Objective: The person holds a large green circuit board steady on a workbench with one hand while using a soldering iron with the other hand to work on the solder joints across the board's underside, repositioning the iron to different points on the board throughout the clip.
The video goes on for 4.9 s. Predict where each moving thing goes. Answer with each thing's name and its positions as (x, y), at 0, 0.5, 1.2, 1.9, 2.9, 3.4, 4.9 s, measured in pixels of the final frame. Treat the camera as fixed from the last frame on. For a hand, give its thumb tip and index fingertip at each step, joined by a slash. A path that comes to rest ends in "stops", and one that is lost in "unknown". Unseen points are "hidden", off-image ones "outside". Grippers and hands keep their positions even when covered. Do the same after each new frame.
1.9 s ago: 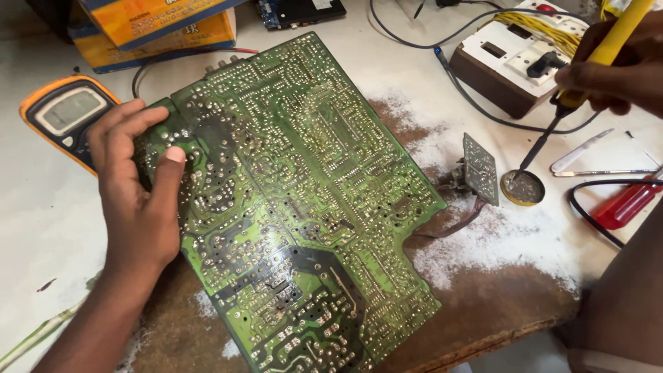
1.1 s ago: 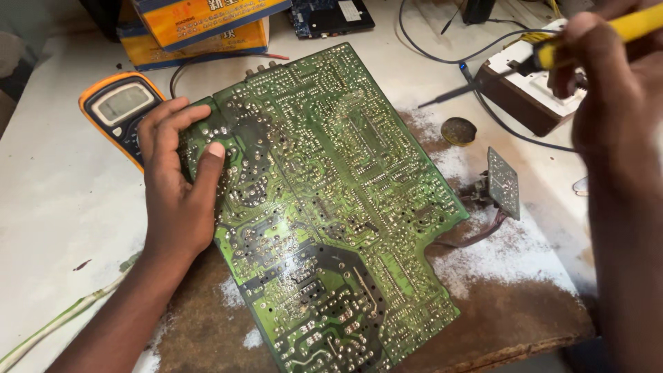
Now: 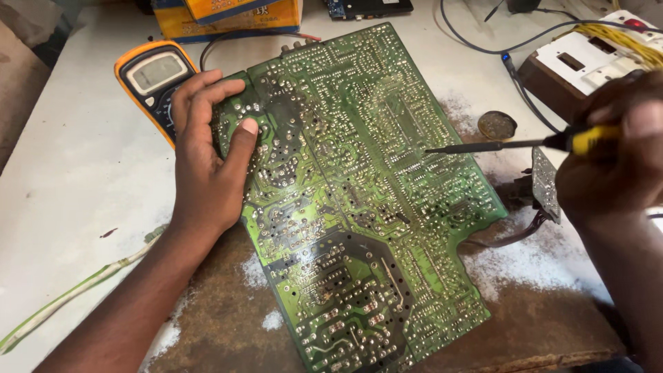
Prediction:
yellow-handled soldering iron: (570, 141) (551, 189) (546, 192) (544, 177) (529, 115) (551, 138) (555, 174)
right hand: (607, 131)/(615, 131) (560, 176)/(582, 194) (549, 190)/(577, 203) (576, 168)/(585, 182) (560, 77)/(571, 83) (592, 107)/(580, 107) (603, 188)/(603, 190)

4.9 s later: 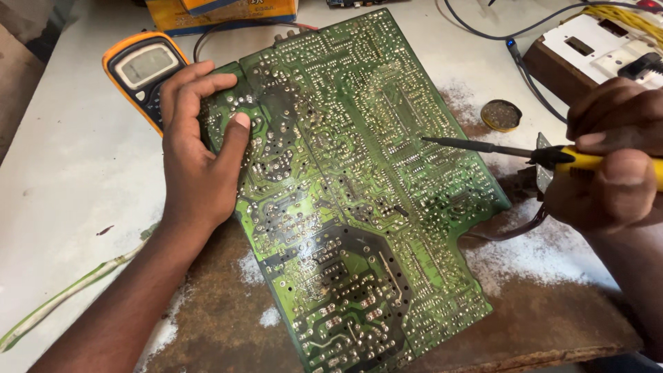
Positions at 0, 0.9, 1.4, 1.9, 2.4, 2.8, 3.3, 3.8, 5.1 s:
yellow-handled soldering iron: (559, 159) (543, 122) (529, 97) (528, 98) (539, 102) (540, 100) (540, 101) (539, 99) (550, 109)
right hand: (610, 172)/(609, 175) (613, 94)/(567, 115) (569, 68)/(559, 108) (567, 67)/(561, 109) (585, 75)/(562, 109) (586, 72)/(560, 110) (592, 77)/(558, 103) (586, 73)/(558, 98) (596, 73)/(564, 103)

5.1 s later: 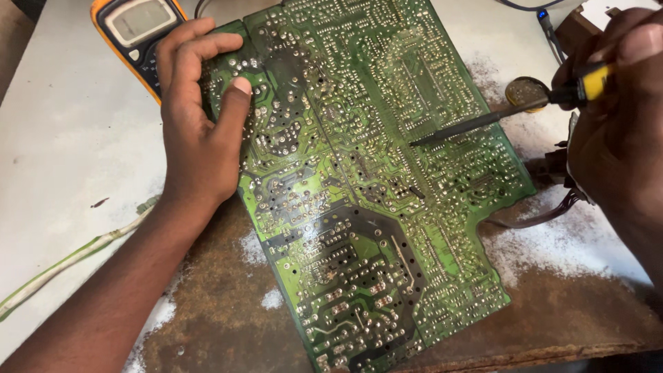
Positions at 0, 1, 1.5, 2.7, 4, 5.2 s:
yellow-handled soldering iron: (578, 89) (585, 95) (588, 84) (588, 80) (613, 139) (615, 134)
right hand: (635, 48)/(594, 83) (643, 63)/(612, 86) (654, 62)/(606, 92) (641, 62)/(604, 88) (644, 84)/(599, 110) (650, 74)/(598, 103)

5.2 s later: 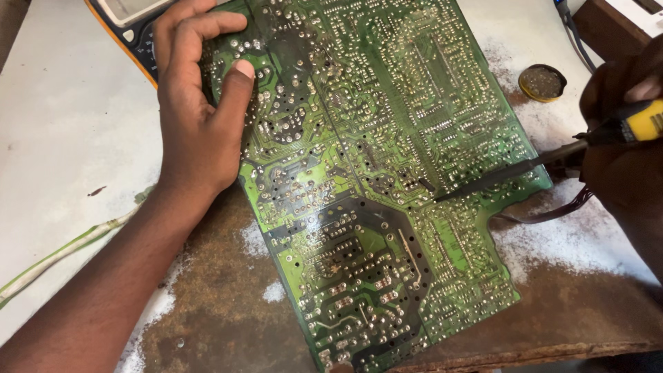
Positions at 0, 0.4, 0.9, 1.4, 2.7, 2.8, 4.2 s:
yellow-handled soldering iron: (620, 130) (625, 128) (619, 129) (605, 124) (595, 113) (595, 119) (593, 138)
left hand: (246, 73)/(239, 29) (244, 72)/(240, 30) (245, 70)/(238, 28) (239, 72)/(236, 31) (208, 54)/(231, 34) (205, 54)/(227, 48) (220, 78)/(206, 39)
right hand: (659, 68)/(603, 98) (660, 68)/(601, 99) (659, 66)/(598, 98) (657, 70)/(598, 101) outside/(616, 112) outside/(612, 114) outside/(625, 131)

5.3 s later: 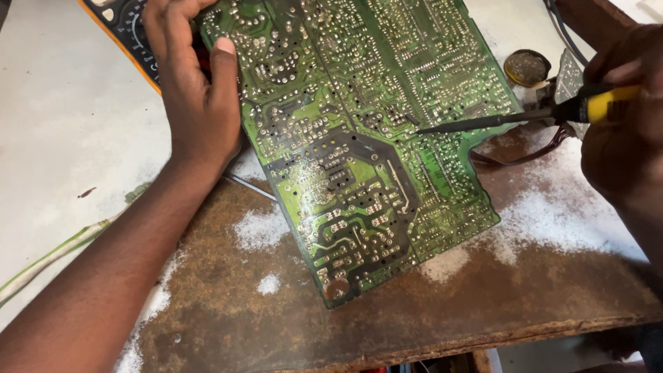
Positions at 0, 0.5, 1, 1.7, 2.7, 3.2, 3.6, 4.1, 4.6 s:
yellow-handled soldering iron: (583, 109) (582, 113) (583, 114) (577, 129) (586, 134) outside (618, 0) outside (612, 73)
right hand: (652, 82)/(614, 78) (647, 93)/(611, 84) (643, 102)/(611, 85) (622, 133)/(600, 115) (621, 122)/(619, 115) outside outside outside (625, 53)/(602, 46)

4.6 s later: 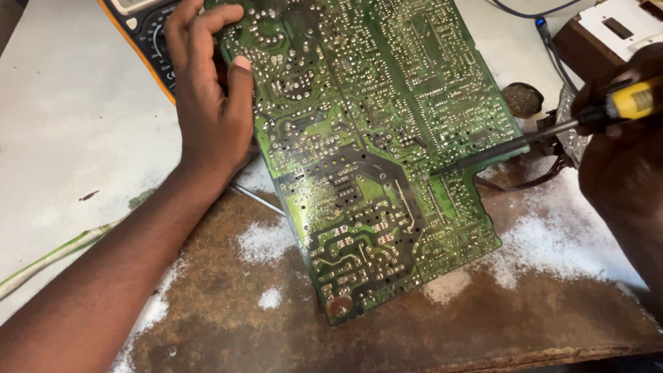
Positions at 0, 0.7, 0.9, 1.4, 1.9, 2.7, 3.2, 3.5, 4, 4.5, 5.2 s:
yellow-handled soldering iron: (606, 111) (594, 118) (596, 116) (595, 118) (595, 134) (593, 143) (624, 136) (607, 141) (510, 59) (473, 55) (553, 81)
left hand: (238, 62)/(234, 27) (238, 62)/(234, 25) (237, 64)/(233, 28) (236, 63)/(232, 27) (236, 63)/(226, 27) (236, 62)/(224, 32) (235, 63)/(204, 10) (236, 61)/(212, 19) (238, 61)/(225, 30) (234, 60)/(233, 26) (233, 61)/(235, 28)
right hand: (619, 93)/(597, 85) (613, 101)/(598, 91) (613, 101)/(600, 91) (609, 102)/(598, 93) (608, 126)/(601, 116) (599, 149)/(607, 137) (598, 136)/(597, 129) (591, 131)/(585, 126) (519, 48)/(512, 58) (484, 6)/(487, 30) (597, 37)/(562, 62)

